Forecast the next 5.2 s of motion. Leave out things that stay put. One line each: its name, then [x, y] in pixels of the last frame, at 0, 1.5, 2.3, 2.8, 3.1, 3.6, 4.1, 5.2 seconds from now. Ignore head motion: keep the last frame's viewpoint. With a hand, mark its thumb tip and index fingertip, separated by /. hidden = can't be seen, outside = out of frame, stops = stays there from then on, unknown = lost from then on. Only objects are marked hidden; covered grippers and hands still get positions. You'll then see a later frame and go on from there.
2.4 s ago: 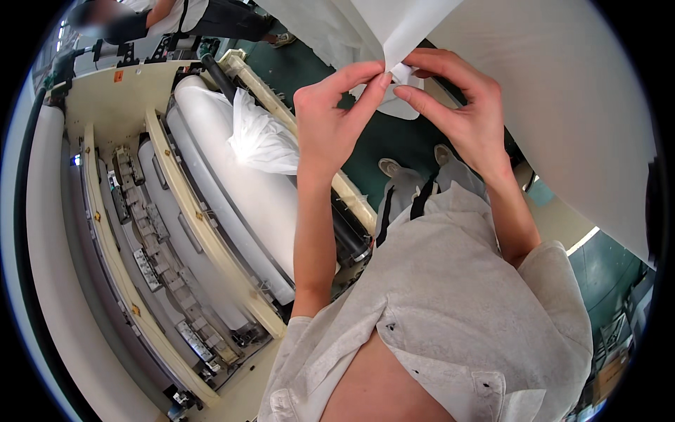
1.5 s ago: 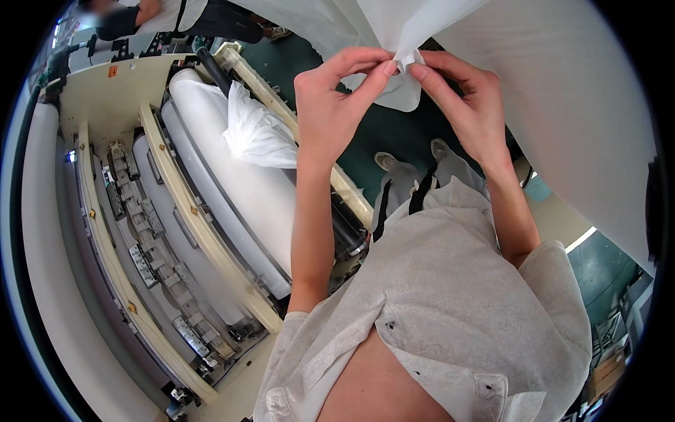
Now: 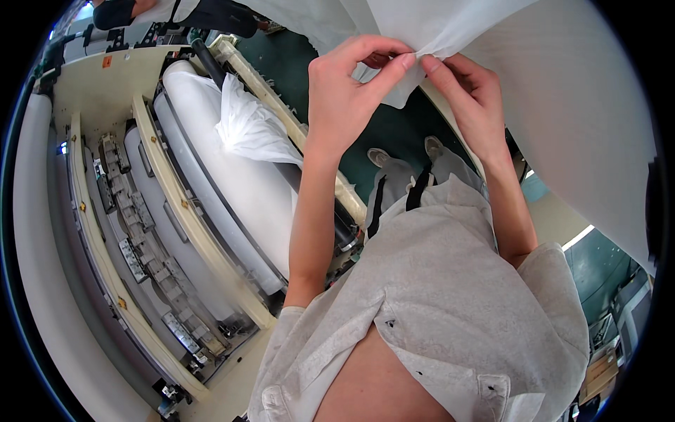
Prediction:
large white fabric sheet: [411, 26] outside [368, 0] outside outside outside [89, 6] outside
left hand: [407, 62]/[403, 50] [399, 56]/[392, 47] [384, 55]/[388, 51] [410, 73]/[399, 63] [353, 62]/[343, 60] [136, 189]/[124, 203] [57, 343]/[59, 338] [348, 131]/[333, 122]
right hand: [429, 62]/[418, 57] [432, 64]/[421, 59] [430, 67]/[417, 61] [420, 71]/[414, 63] [413, 56]/[410, 58] [436, 36]/[424, 35] [458, 25]/[450, 11] [417, 106]/[406, 82]

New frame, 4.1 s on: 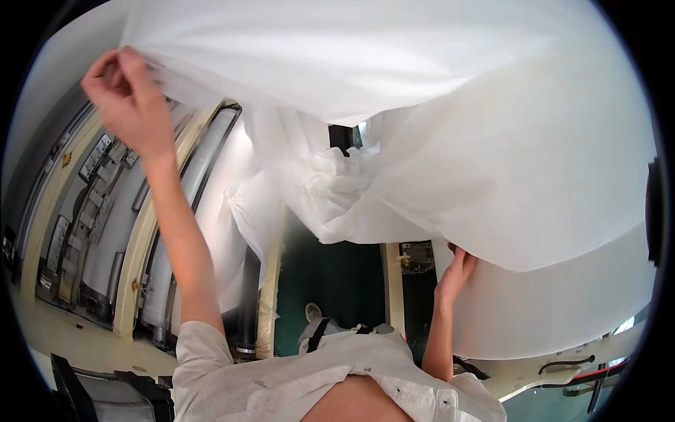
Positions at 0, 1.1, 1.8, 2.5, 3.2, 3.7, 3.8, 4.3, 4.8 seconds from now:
large white fabric sheet: [443, 132] [467, 154] [486, 177] [497, 179] [485, 252] [466, 237] [469, 237] [462, 221] [462, 221]
left hand: [130, 50]/[120, 56] [351, 264]/[347, 251] [333, 301]/[330, 296] [272, 298]/[271, 303] [299, 287]/[299, 288] [302, 324]/[301, 324] [308, 330]/[307, 330] [310, 329]/[307, 329] [306, 330]/[299, 333]
right hand: [462, 241]/[462, 233] [387, 287]/[392, 268] [365, 303]/[373, 296] [353, 286]/[359, 288] [422, 321]/[437, 331] [405, 309]/[414, 309] [402, 310]/[413, 308] [380, 338]/[386, 342] [359, 346]/[371, 342]

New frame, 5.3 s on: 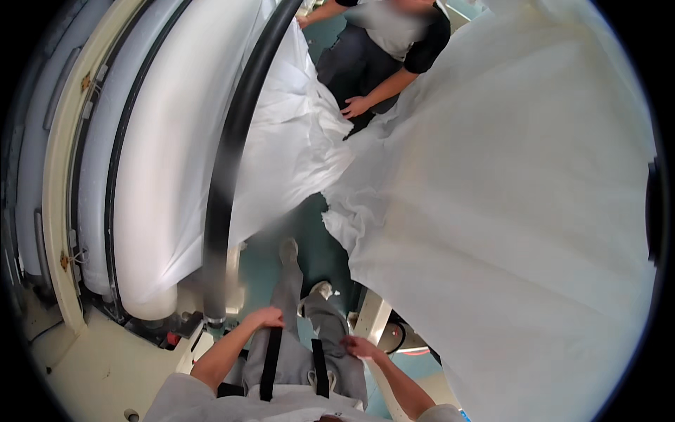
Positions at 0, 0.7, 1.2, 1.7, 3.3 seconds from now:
large white fabric sheet: [501, 216] [501, 216] [462, 184] [456, 202] [358, 365]
left hand: [283, 327]/[279, 323] [334, 262]/[332, 258] [351, 264]/[351, 260] [355, 288]/[354, 283] [312, 357]/[314, 384]
right hand: [348, 349]/[343, 342] [359, 311]/[360, 311] [361, 315]/[362, 312] [369, 305]/[369, 299] [363, 290]/[364, 283]

